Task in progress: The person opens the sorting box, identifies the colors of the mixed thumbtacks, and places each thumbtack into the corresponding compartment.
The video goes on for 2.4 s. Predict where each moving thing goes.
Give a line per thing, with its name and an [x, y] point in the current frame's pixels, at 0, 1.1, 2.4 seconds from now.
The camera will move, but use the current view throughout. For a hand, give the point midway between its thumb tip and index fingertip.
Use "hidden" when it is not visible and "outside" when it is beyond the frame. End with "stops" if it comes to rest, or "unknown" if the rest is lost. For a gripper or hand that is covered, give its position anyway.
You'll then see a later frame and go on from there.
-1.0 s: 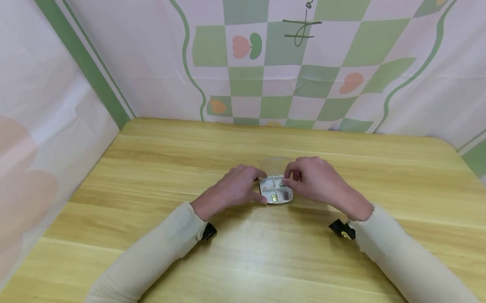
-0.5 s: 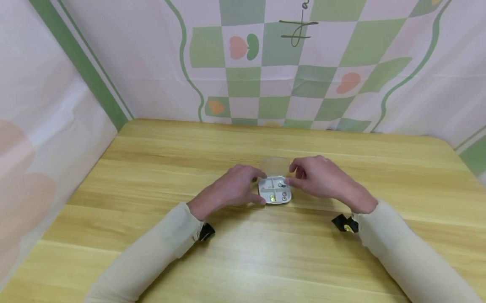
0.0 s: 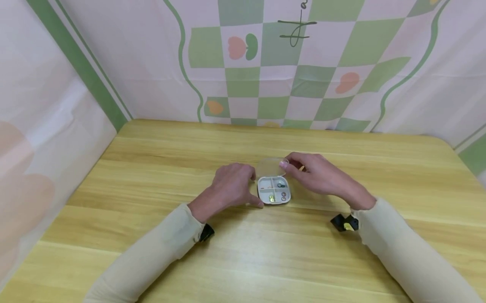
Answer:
small white compartment box with clear hinged lid: [273, 190] [274, 187] [272, 174]
left hand: [268, 194] [275, 183] [272, 176]
right hand: [293, 167] [291, 188] [288, 174]

